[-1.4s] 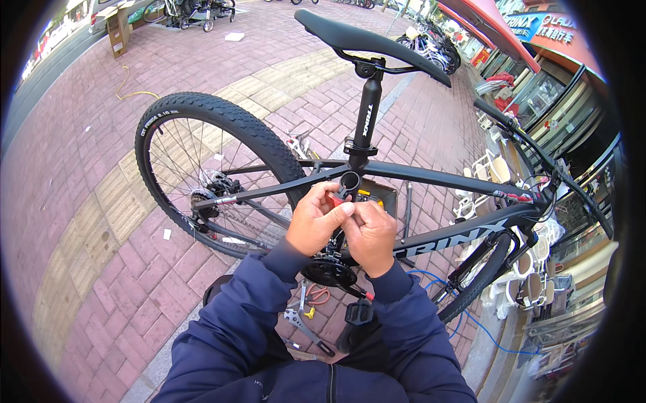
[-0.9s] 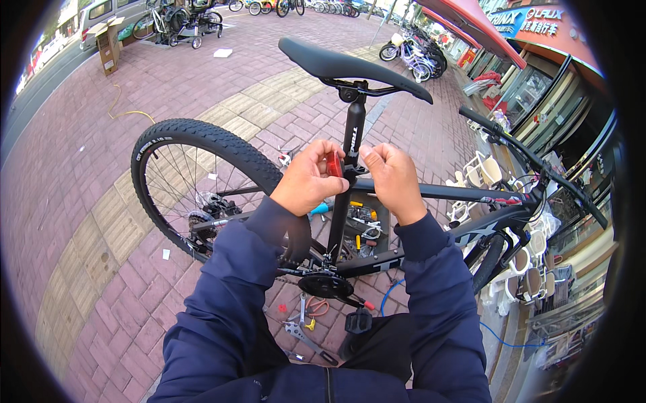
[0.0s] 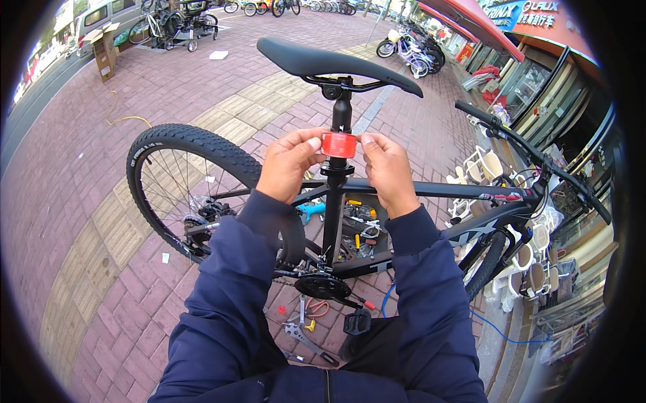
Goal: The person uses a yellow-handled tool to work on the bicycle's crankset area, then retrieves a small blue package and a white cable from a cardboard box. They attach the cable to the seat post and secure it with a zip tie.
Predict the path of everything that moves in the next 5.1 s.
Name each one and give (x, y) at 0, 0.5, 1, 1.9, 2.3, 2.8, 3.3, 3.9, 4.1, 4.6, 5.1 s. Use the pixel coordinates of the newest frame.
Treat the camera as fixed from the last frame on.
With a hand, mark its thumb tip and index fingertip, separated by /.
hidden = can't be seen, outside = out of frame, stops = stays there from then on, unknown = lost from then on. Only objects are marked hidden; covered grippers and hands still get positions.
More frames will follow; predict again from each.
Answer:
red reflector with black clamp: (339, 145) (363, 140) stops
red-handled screwdriver: (364, 302) (364, 302) (364, 302) (364, 302) (369, 298) (378, 287) (400, 259) (380, 249) (380, 249) (381, 211) (377, 200)
left hand: (319, 144)/(329, 132) (352, 210)/(363, 216) (359, 230)/(357, 242) (355, 260)/(360, 255) (363, 267)/(362, 267) (354, 232)/(355, 232) (329, 187)/(340, 189) (328, 185)/(339, 189) (332, 176)/(345, 181) (352, 145)/(365, 146) (351, 145)/(364, 142)
right hand: (369, 139)/(359, 141) (357, 222)/(367, 220) (311, 343)/(317, 338) (357, 312)/(362, 306) (364, 298)/(365, 293) (378, 303)/(378, 303) (409, 281)/(423, 263) (395, 276)/(404, 258) (393, 279)/(402, 260) (384, 246)/(395, 225) (381, 232)/(389, 208)

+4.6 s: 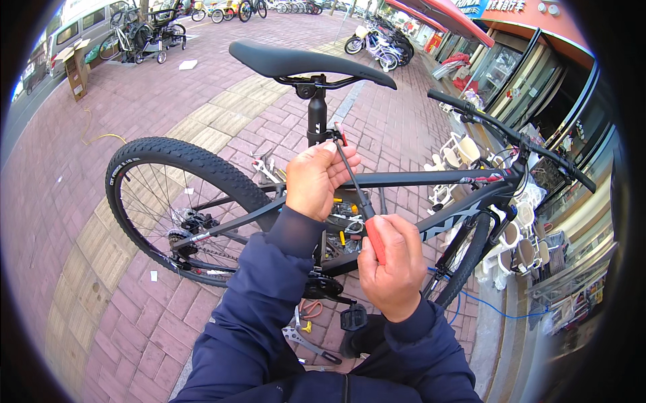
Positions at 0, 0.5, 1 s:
red-handled screwdriver: (365, 205) (360, 194) (356, 184)
left hand: (329, 143)/(342, 143) (327, 143)/(340, 138) (313, 132)/(314, 127)
right hand: (371, 239)/(380, 217) (367, 226)/(373, 201) (369, 217)/(371, 190)

